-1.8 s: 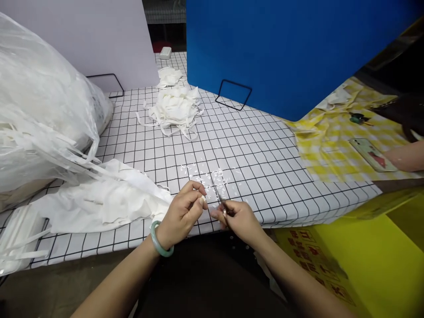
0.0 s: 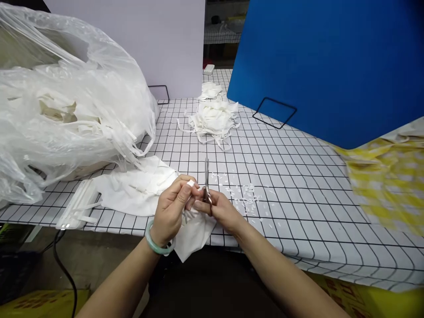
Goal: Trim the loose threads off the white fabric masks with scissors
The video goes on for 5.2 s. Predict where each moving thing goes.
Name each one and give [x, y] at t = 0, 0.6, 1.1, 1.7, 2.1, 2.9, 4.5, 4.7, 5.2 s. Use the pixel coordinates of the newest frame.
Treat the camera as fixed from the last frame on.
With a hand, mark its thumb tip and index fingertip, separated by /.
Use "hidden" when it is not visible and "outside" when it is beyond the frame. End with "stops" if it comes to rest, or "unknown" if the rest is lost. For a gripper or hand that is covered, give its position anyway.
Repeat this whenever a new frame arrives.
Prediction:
metal scissors with copper handles: [207, 188] [225, 213] [227, 212] [250, 218] [241, 219] [236, 204] [201, 197] [198, 200] [216, 208]
white fabric mask: [191, 231] [174, 217] [172, 215] [177, 213] [180, 219] [180, 217] [213, 113] stops
left hand: [191, 186]/[199, 198] [212, 201]/[218, 213] [217, 204]/[226, 215] [243, 206]/[247, 217] [246, 218]/[244, 235] [171, 212]/[173, 202] [189, 212]/[194, 221] [185, 206]/[194, 213] [164, 187]/[170, 198]
right hand: [195, 207]/[200, 204] [217, 231]/[237, 230] [218, 227]/[240, 230] [240, 228]/[259, 241] [228, 239]/[235, 244] [229, 220]/[214, 205] [195, 207]/[196, 201] [196, 207]/[195, 200] [203, 215]/[210, 210]

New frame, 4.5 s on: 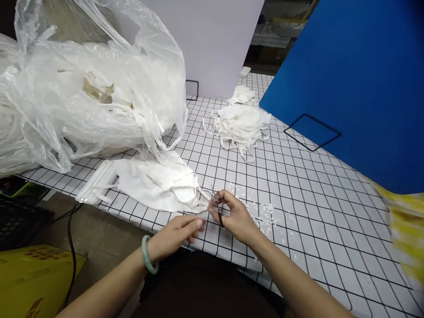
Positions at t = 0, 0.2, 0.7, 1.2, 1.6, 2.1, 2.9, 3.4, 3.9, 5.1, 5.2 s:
metal scissors with copper handles: [218, 205] [213, 206] [232, 220] [287, 201] [286, 204] [218, 201] [232, 214] [234, 223] [235, 222] [264, 233] [287, 233]
white fabric mask: [146, 183] [146, 183] [145, 180] [129, 96] [179, 178] [179, 181] [178, 182] [179, 182] [179, 182] [189, 186] [188, 188]
left hand: [203, 218]/[206, 227] [199, 210]/[206, 219] [187, 188]/[189, 200] [209, 149]/[205, 172] [216, 207]/[223, 208] [210, 201]/[213, 224] [219, 196]/[225, 211] [228, 208]/[228, 223] [229, 211]/[232, 224] [253, 218]/[254, 232] [254, 226]/[258, 238]
right hand: [209, 213]/[212, 207] [210, 213]/[210, 206] [218, 225]/[225, 220] [254, 200]/[262, 196] [245, 208]/[254, 203] [208, 205]/[218, 197] [215, 221]/[222, 211] [222, 238]/[237, 231] [221, 238]/[235, 233] [252, 235]/[261, 246] [261, 239]/[261, 230]

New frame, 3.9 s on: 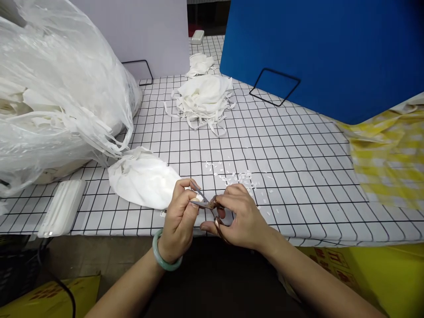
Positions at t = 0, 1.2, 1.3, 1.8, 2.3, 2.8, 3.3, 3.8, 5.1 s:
metal scissors with copper handles: [210, 205] [241, 204] [260, 197] [250, 200] [282, 222] [221, 186] [228, 200] [230, 180] [348, 194]
white fabric mask: [147, 183] [161, 183] [160, 185] [174, 192] [192, 210] [179, 209] [181, 206] [190, 208] [257, 212]
left hand: [195, 198]/[203, 210] [225, 195]/[230, 207] [227, 203]/[234, 212] [160, 202]/[166, 201] [167, 198]/[170, 202] [153, 190]/[159, 184] [160, 179]/[156, 185] [164, 204]/[172, 200] [147, 226]/[150, 234]
right hand: [197, 226]/[213, 215] [229, 211]/[242, 216] [236, 213]/[238, 203] [226, 216]/[233, 210] [258, 259]/[255, 245] [193, 197]/[203, 188] [205, 214]/[216, 204] [203, 187]/[212, 184] [290, 201]/[252, 191]

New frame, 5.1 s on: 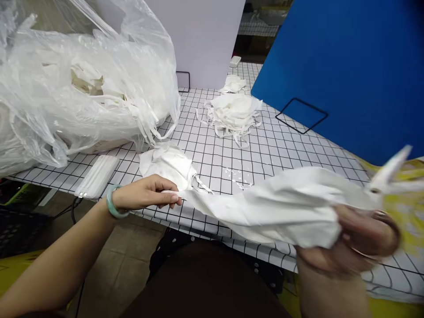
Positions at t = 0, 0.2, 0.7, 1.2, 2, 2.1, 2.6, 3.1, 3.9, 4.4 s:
metal scissors with copper handles: [374, 194] [245, 179] [232, 171] [215, 189] [232, 205] [231, 205] [241, 211] [266, 219] [303, 172] outside
white fabric mask: [282, 208] [210, 204] [209, 200] [202, 223] [207, 226] [207, 226] [206, 218] [203, 212] [170, 186] [224, 126]
left hand: [181, 199]/[178, 209] [187, 197]/[191, 207] [184, 184]/[187, 188] [205, 178]/[210, 197] [224, 192]/[226, 208] [225, 193]/[226, 209] [238, 196]/[237, 213] [255, 198]/[252, 214] [23, 156]/[46, 168] outside/[242, 6]
right hand: [320, 196]/[281, 189] [218, 190]/[223, 183] [211, 181]/[214, 178] [198, 203]/[201, 199] [218, 217]/[239, 222] [218, 218]/[239, 223] [227, 217]/[251, 229] [252, 216]/[261, 227] [260, 188]/[271, 183] [294, 40]/[330, 26]

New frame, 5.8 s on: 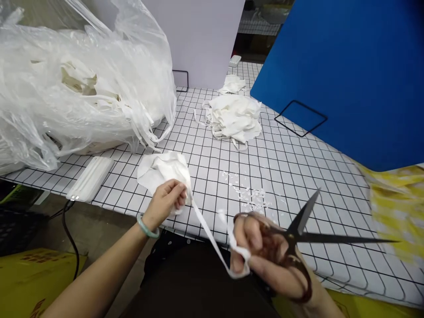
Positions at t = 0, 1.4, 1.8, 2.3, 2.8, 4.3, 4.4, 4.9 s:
metal scissors with copper handles: [291, 237] [209, 206] [224, 210] [226, 214] [227, 214] [240, 202] [228, 202] [194, 222]
white fabric mask: [166, 175] [163, 189] [176, 192] [185, 190] [190, 188] [180, 204] [178, 204] [174, 197]
left hand: [188, 183]/[189, 189] [196, 199]/[206, 212] [210, 198]/[216, 213] [214, 202]/[218, 216] [217, 205]/[223, 221] [142, 195]/[150, 190] [134, 201]/[145, 192] [158, 222]/[160, 227]
right hand: [247, 257]/[258, 250] [186, 215]/[197, 211] [209, 225]/[225, 221] [213, 225]/[233, 230] [214, 223]/[234, 231] [219, 206]/[223, 204] [213, 205]/[216, 198] [181, 220]/[186, 218]

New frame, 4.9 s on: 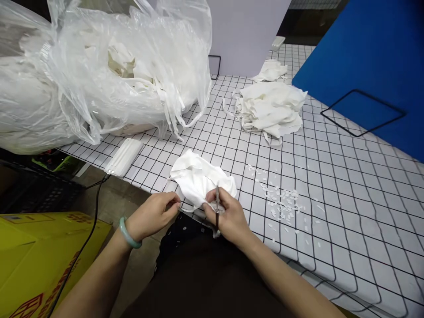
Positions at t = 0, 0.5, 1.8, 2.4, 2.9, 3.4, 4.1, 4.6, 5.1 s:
metal scissors with copper handles: [217, 208] [273, 170] [273, 208] [272, 208] [283, 221] [231, 210] [267, 106] [198, 125] [291, 113]
white fabric mask: [201, 180] [218, 183] [215, 180] [216, 179] [221, 180] [212, 188] [276, 91] stops
left hand: [180, 203]/[182, 208] [217, 190]/[229, 188] [264, 187]/[265, 205] [269, 193]/[271, 209] [291, 203]/[285, 220] [215, 190]/[220, 173] [174, 76]/[184, 52] unknown
right hand: [204, 204]/[209, 204] [237, 178]/[248, 173] [255, 214]/[274, 224] [256, 212]/[278, 227] [270, 218]/[285, 240] [227, 214]/[232, 200] [250, 102]/[257, 100] [181, 130]/[191, 125] [257, 117]/[264, 118]

